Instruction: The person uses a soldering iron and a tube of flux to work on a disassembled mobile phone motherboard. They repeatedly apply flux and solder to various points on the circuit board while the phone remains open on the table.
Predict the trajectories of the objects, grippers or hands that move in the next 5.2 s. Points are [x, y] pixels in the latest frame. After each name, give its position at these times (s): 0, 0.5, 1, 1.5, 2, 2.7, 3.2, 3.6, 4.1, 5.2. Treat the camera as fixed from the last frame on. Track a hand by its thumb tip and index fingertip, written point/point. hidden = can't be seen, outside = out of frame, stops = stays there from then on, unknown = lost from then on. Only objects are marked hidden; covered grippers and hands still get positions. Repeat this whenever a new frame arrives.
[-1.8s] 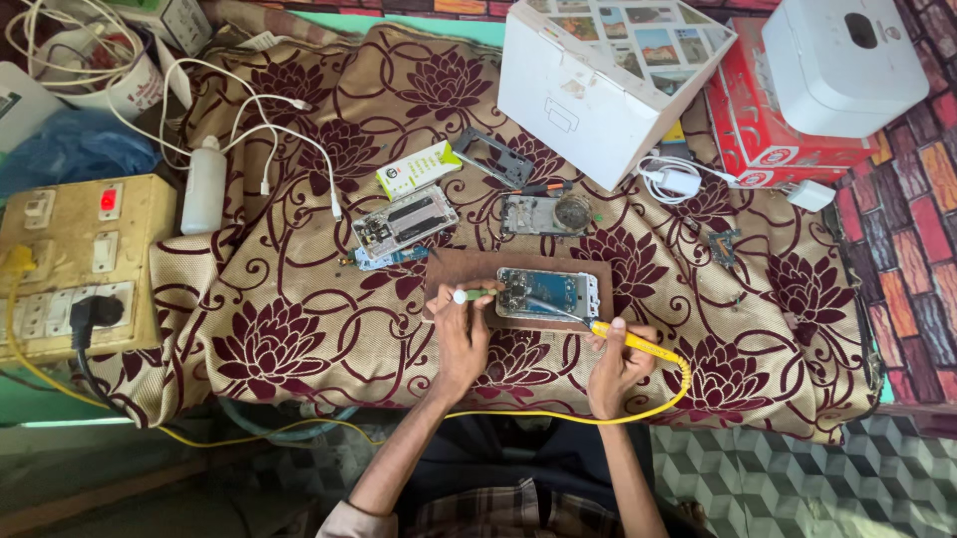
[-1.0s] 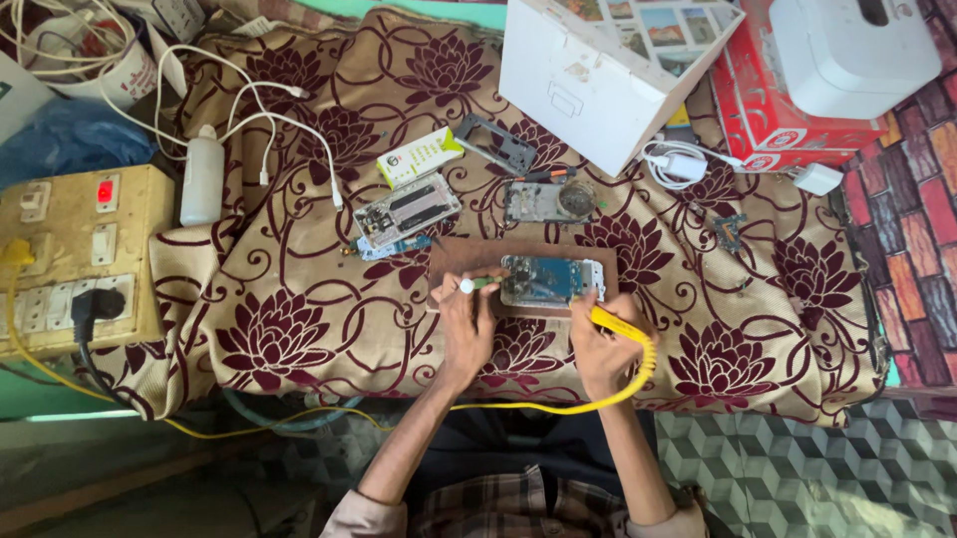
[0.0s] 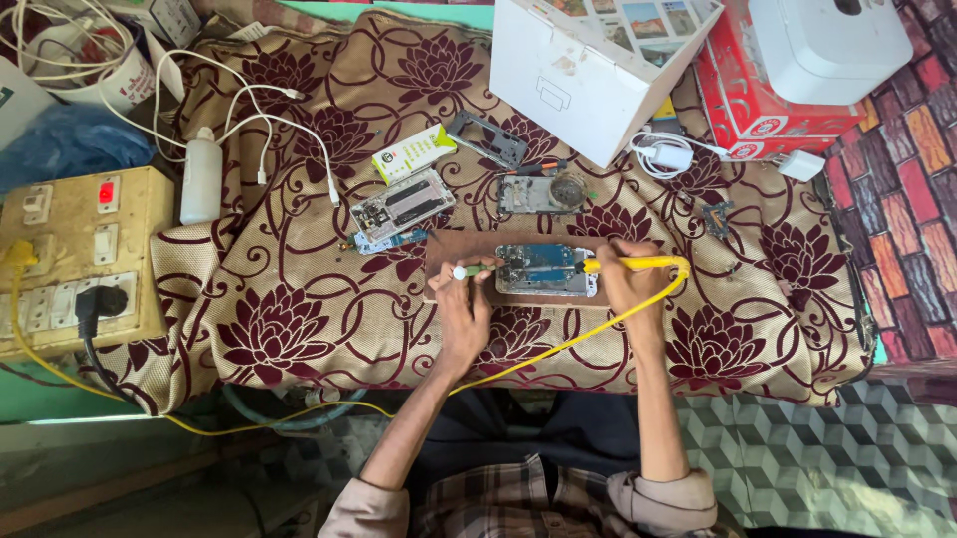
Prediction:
yellow soldering iron: [594, 266] [623, 289] [600, 290] [595, 295] [638, 270] [605, 228] [610, 230] stops
right hand: [605, 251]/[604, 267] [641, 289]/[635, 289] [609, 284]/[604, 292] [605, 287]/[601, 302] [641, 282]/[641, 276] [596, 224]/[599, 215] [600, 222]/[598, 222] [601, 230]/[614, 226] [605, 232]/[623, 216] [605, 229]/[620, 217]

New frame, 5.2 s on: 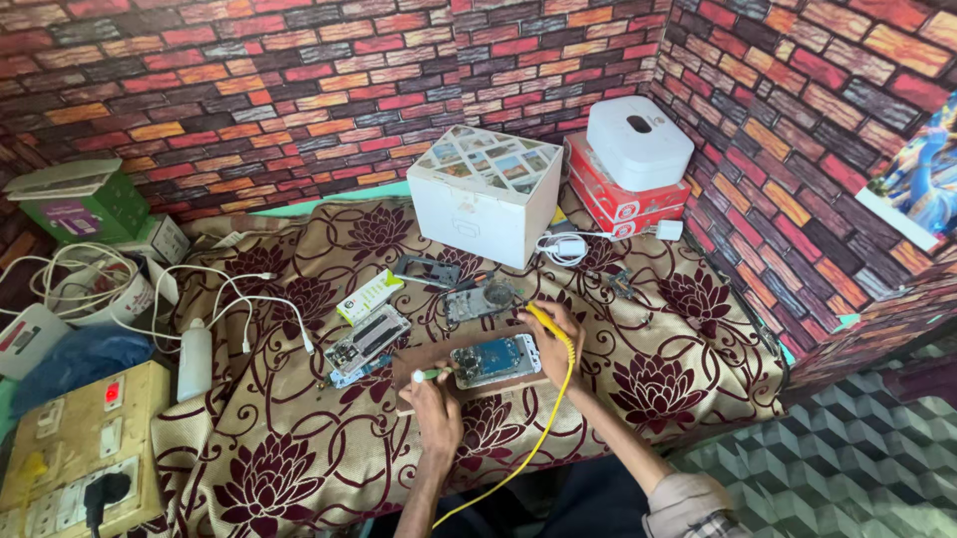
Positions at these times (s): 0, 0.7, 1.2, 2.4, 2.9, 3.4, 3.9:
yellow soldering iron: [534, 309] [529, 310] [537, 309] [549, 369] stops
right hand: [528, 315]/[535, 302] [521, 303]/[526, 313] [533, 302]/[532, 311] [557, 363]/[551, 364] stops

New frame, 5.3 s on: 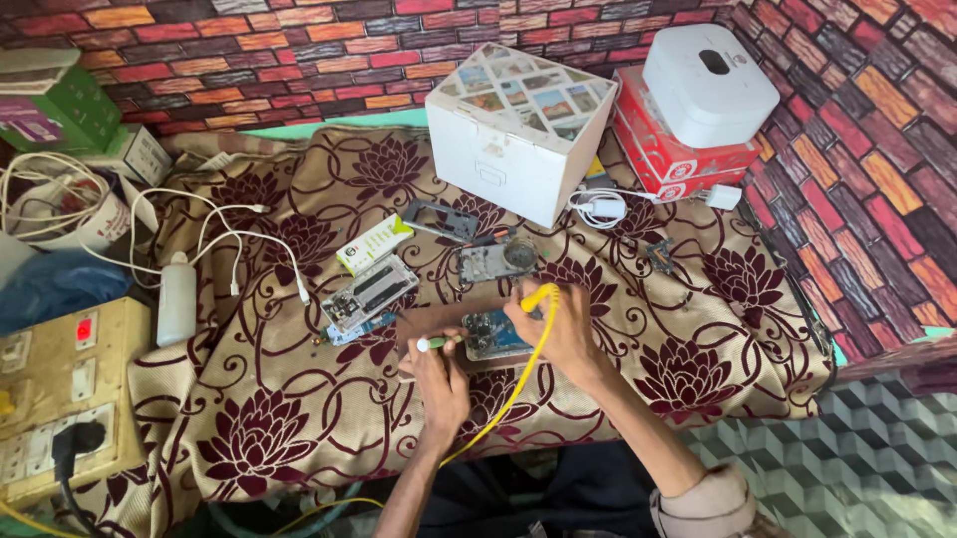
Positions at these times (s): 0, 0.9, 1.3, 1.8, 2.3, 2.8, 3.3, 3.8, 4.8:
yellow soldering iron: [531, 302] [551, 320] [556, 320] [552, 333] [555, 337] [554, 339] [561, 345] [563, 345] [558, 352]
left hand: [448, 350]/[457, 335] [449, 336]/[417, 305] [441, 333]/[417, 305] [435, 331]/[416, 311] [435, 335]/[423, 321] [441, 325]/[422, 319] [437, 328]/[419, 312] [443, 325]/[422, 309] [448, 326]/[424, 307]
right hand: [513, 302]/[520, 307] [527, 313]/[553, 331] [534, 312]/[554, 328] [549, 323]/[569, 344] [551, 325]/[570, 347] [553, 327]/[573, 346] [565, 337]/[579, 356] [570, 332]/[573, 353] [562, 347]/[566, 358]

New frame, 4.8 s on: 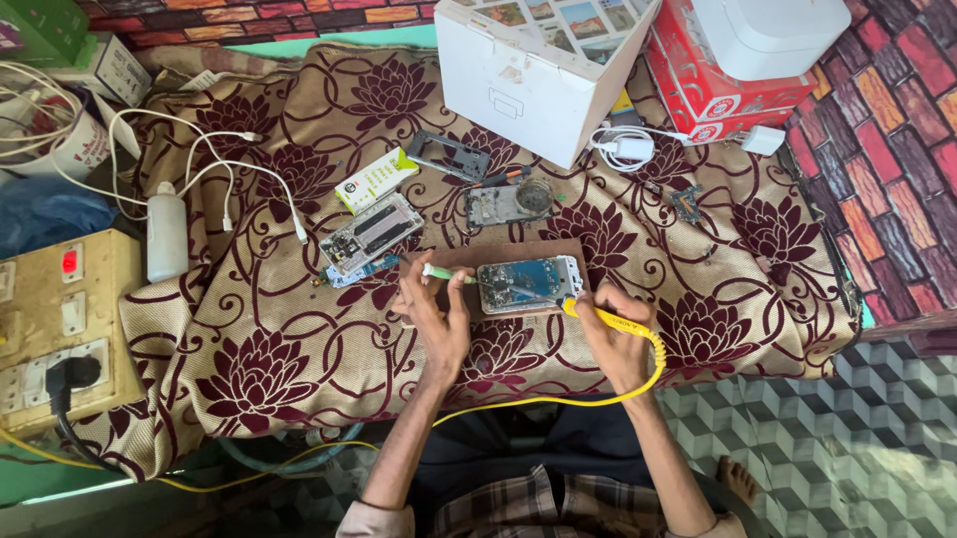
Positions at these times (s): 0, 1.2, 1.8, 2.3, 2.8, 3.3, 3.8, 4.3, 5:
yellow soldering iron: [576, 306] [600, 295] [593, 300] [591, 303] [590, 306] [568, 305] [555, 299] [567, 270] [580, 296]
left hand: [457, 275]/[432, 254] [471, 278]/[419, 250] [471, 275]/[422, 248] [471, 275]/[419, 247] [470, 275]/[419, 247] [472, 271]/[410, 241] stops
right hand: [580, 301]/[584, 313] [639, 285]/[609, 293] [625, 287]/[602, 295] [621, 290]/[601, 295] [617, 295]/[601, 299] [588, 290]/[586, 316] [555, 272]/[564, 304] [546, 242]/[548, 271] [594, 281]/[595, 290]

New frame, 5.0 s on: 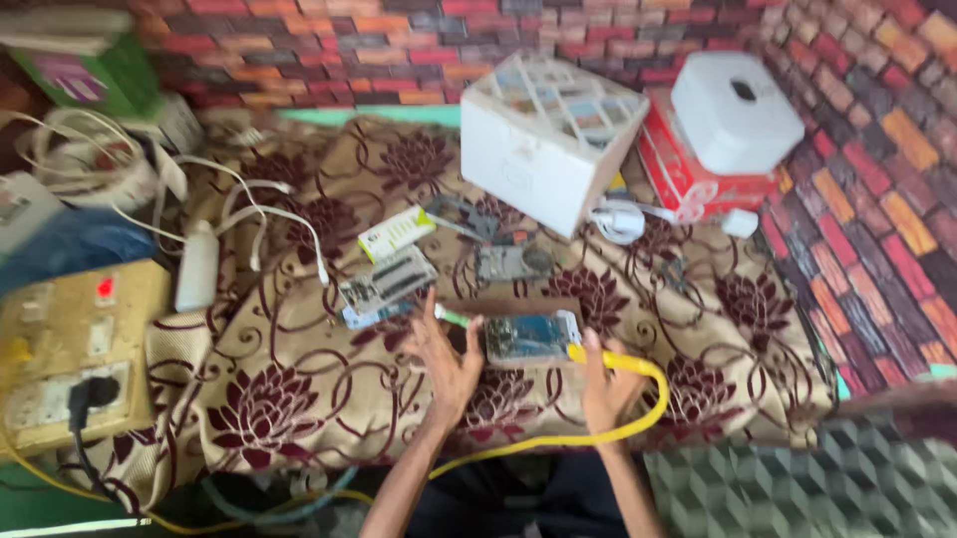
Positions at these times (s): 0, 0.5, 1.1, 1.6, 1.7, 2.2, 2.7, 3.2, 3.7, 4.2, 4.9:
yellow soldering iron: [579, 353] [595, 286] [585, 282] [587, 281] [586, 280] [583, 281] [578, 281] [581, 277] [613, 309] [594, 345] [584, 343]
right hand: [592, 339]/[592, 348] [603, 287]/[602, 284] [597, 274]/[588, 279] [598, 274]/[587, 281] [598, 275]/[588, 280] [592, 274]/[586, 275] [588, 275]/[581, 280] [591, 273]/[586, 276] [625, 316]/[606, 312] [608, 344]/[597, 344] [595, 343]/[584, 340]

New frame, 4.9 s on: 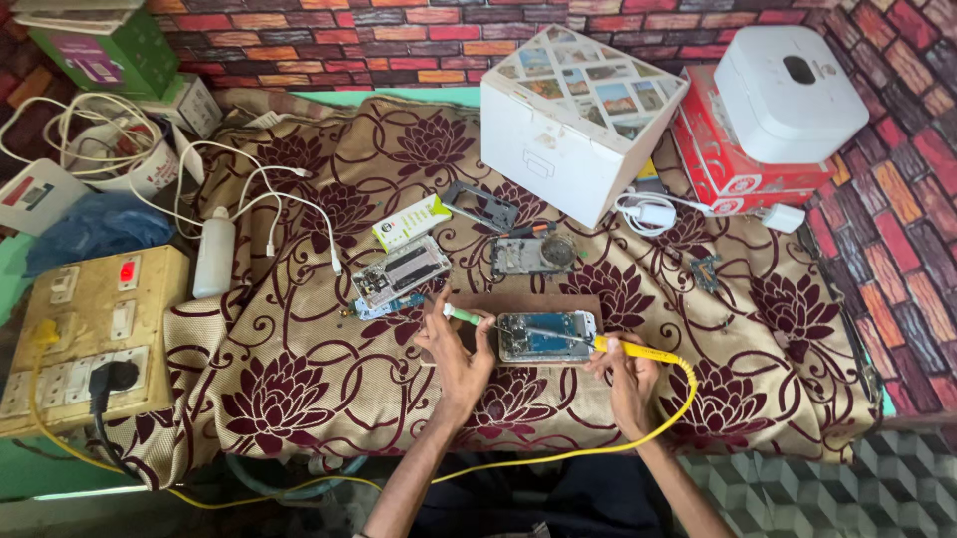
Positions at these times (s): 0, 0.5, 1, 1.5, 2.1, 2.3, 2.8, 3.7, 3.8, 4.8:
yellow soldering iron: [604, 344] [603, 337] [579, 284] [592, 287] [589, 304] [594, 306] [594, 317] [608, 345] [611, 349] [600, 357]
left hand: [491, 322]/[445, 291] [488, 322]/[444, 290] [487, 326]/[447, 292] [491, 323]/[448, 292] [489, 323]/[448, 294] [486, 324]/[445, 292] [491, 325]/[446, 293] [478, 325]/[441, 289] [478, 327]/[437, 290] [474, 333]/[435, 295]
right hand: [616, 345]/[604, 341] [612, 333]/[601, 334] [559, 292]/[579, 306] [568, 283]/[578, 296] [591, 295]/[590, 311] [598, 299]/[594, 315] [598, 308]/[591, 323] [622, 333]/[611, 350] [631, 343]/[613, 352] [609, 351]/[600, 354]

